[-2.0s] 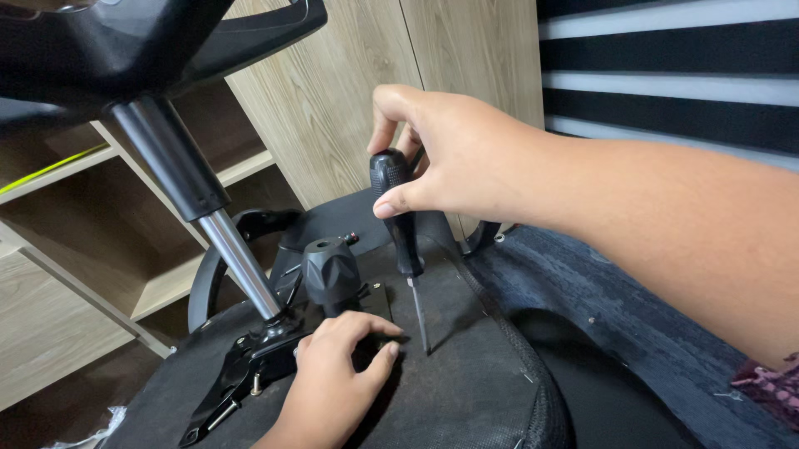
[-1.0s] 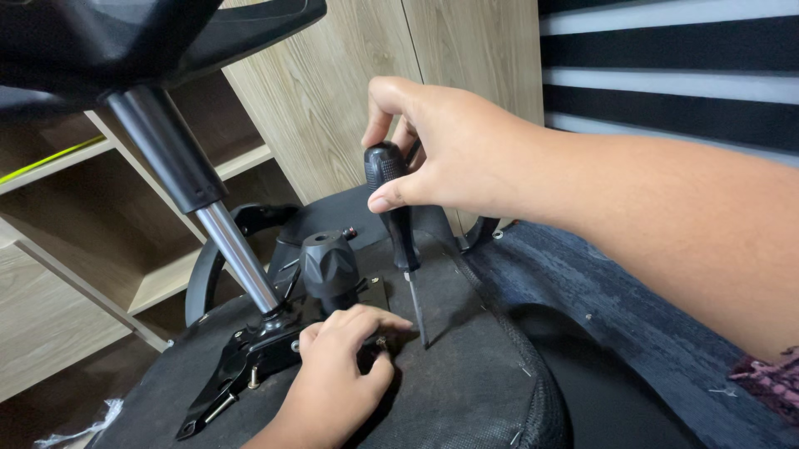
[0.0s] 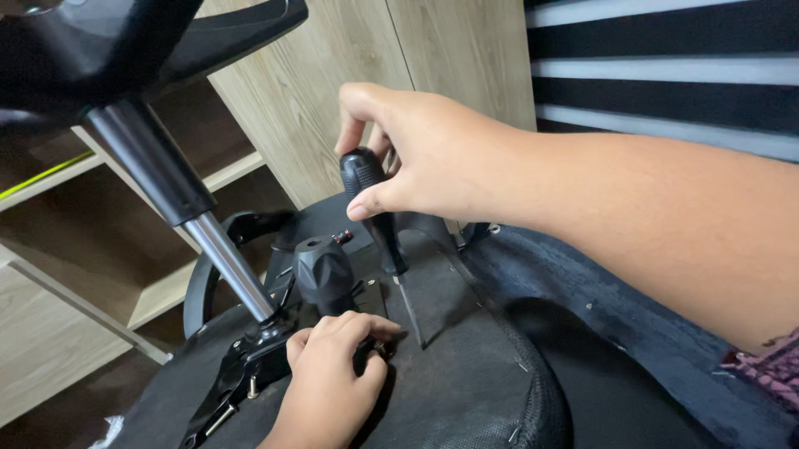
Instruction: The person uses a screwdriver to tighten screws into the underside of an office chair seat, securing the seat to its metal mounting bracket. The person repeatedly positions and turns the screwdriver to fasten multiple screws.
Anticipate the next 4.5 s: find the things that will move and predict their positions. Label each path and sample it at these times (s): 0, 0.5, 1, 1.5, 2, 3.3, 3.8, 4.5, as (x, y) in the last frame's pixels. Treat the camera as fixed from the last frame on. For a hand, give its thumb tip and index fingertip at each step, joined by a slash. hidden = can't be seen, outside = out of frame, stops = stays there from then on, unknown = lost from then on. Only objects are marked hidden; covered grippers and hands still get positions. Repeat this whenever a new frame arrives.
black-handled screwdriver: (385, 239) (393, 232) (388, 233) (386, 237) (361, 236) (353, 253) (342, 257) (341, 260)
left hand: (379, 358)/(396, 331) (381, 359)/(395, 333) (379, 359)/(391, 337) (378, 357)/(380, 337) (383, 354)/(371, 343) (385, 349)/(371, 345) (385, 347)/(368, 343) (387, 345)/(378, 331)
right hand: (355, 216)/(349, 156) (371, 204)/(374, 150) (358, 209)/(359, 150) (352, 215)/(356, 155) (338, 214)/(335, 139) (339, 238)/(327, 172) (315, 243)/(293, 183) (301, 253)/(284, 186)

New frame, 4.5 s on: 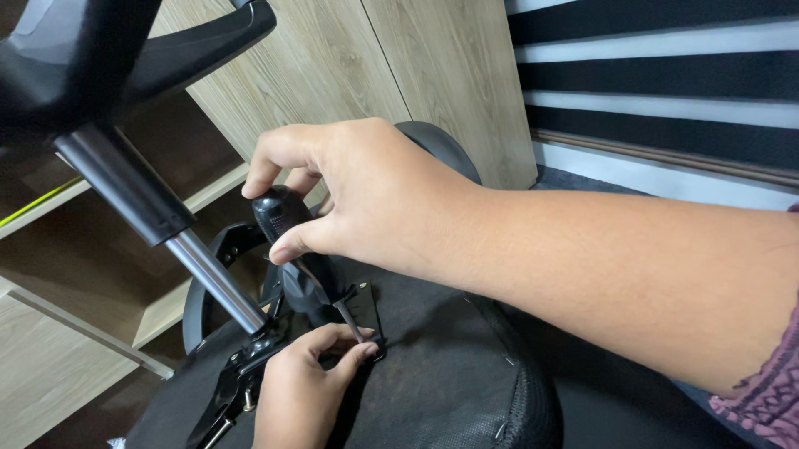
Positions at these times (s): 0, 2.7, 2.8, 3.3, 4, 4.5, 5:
black-handled screwdriver: (315, 267) (315, 248) (319, 250) (325, 252) (315, 253) (300, 263) (304, 261)
left hand: (377, 346)/(367, 332) outside outside (329, 380)/(331, 377) (392, 331)/(390, 321) (391, 334)/(387, 326) (397, 333)/(385, 328)
right hand: (273, 263)/(251, 198) (302, 239)/(280, 158) (305, 239)/(280, 154) (311, 243)/(294, 156) (305, 246)/(275, 157) (295, 257)/(251, 171) (302, 247)/(256, 176)

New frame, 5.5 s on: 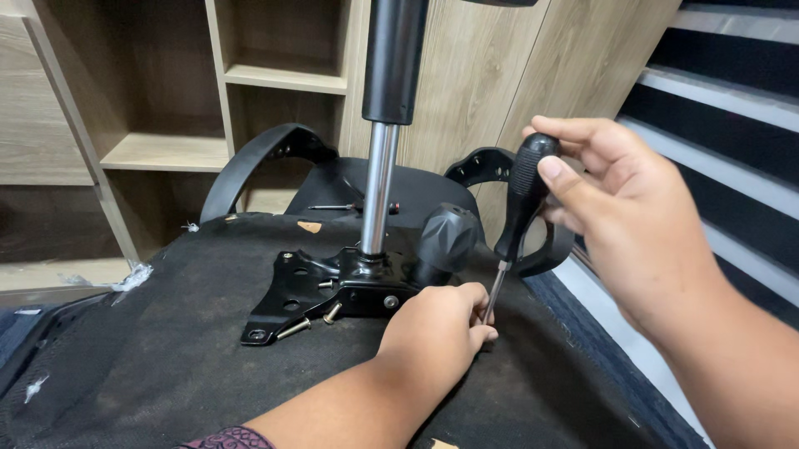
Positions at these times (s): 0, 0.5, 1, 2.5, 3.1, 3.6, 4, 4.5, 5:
black-handled screwdriver: (514, 227) (521, 231) (531, 229) (524, 230) (543, 239) (525, 231) (530, 232) (535, 232) (522, 229)
right hand: (541, 168)/(532, 132) (562, 149)/(550, 141) (576, 155)/(567, 143) (564, 161)/(561, 150) (572, 174)/(580, 167) (543, 169)/(560, 149) (541, 174)/(565, 150) (559, 156)/(557, 147) (560, 153)/(555, 137)

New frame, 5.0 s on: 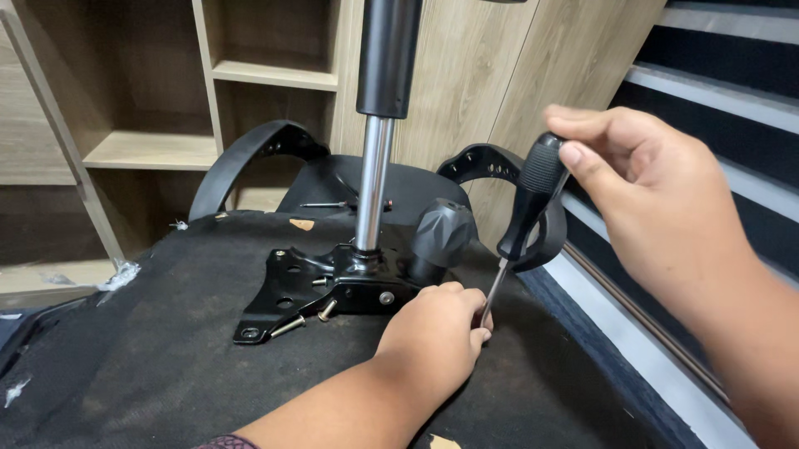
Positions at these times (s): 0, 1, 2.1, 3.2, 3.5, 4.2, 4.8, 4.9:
left hand: (488, 334)/(481, 333) (489, 337)/(483, 335) (487, 328)/(488, 323) (483, 330)/(472, 318) (483, 325)/(488, 315) (479, 319)/(482, 318) stops
right hand: (556, 150)/(550, 135) (541, 159)/(564, 148) (525, 212)/(560, 127) (544, 214)/(571, 127) (532, 202)/(549, 136) (535, 189)/(542, 125) (544, 190)/(552, 127) (545, 190)/(557, 128)

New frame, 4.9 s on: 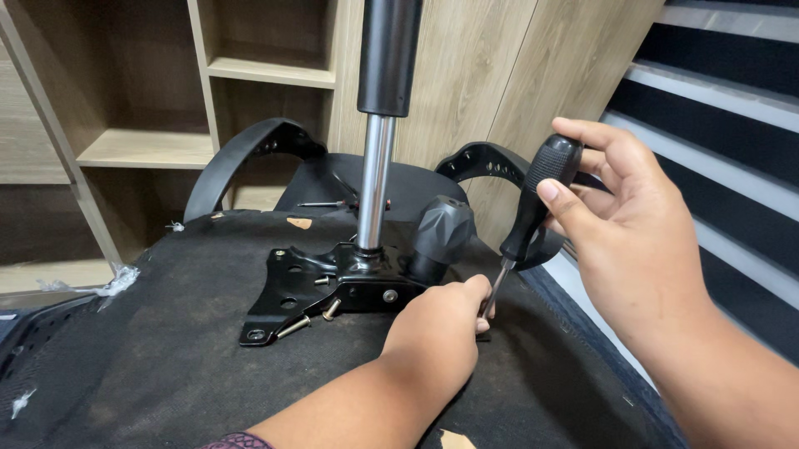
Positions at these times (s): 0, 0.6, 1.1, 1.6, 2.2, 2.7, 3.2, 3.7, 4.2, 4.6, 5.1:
black-handled screwdriver: (523, 226) (506, 228) (514, 232) (524, 235) (518, 228) (516, 234) (512, 241) (511, 238) (511, 239) (526, 241) (515, 241)
left hand: (472, 316)/(479, 316) (479, 323)/(480, 318) (483, 327)/(485, 320) (487, 330)/(483, 321) (482, 327)/(482, 323) (483, 330)/(483, 326) (504, 329)/(480, 326) (488, 332)/(480, 334) (484, 329)/(481, 330) stops
right hand: (544, 188)/(556, 128) (539, 158)/(529, 146) (537, 158)/(540, 156) (550, 172)/(559, 162) (554, 154)/(544, 143) (542, 158)/(553, 164) (529, 173)/(554, 175) (521, 175)/(557, 170) (517, 162)/(556, 164) (538, 169)/(566, 170) (517, 174)/(547, 163)

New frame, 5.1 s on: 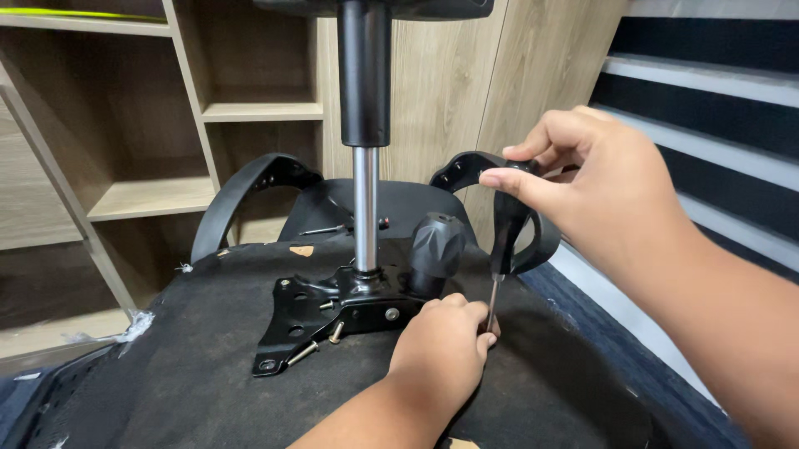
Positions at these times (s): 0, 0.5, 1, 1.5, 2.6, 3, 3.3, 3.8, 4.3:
right hand: (497, 184)/(523, 170) (493, 206)/(499, 161) (517, 197)/(515, 155) (504, 172)/(493, 149) (487, 174)/(508, 172) (507, 179)/(502, 165) (486, 185)/(492, 171) (493, 185)/(526, 176) (505, 175)/(481, 162)

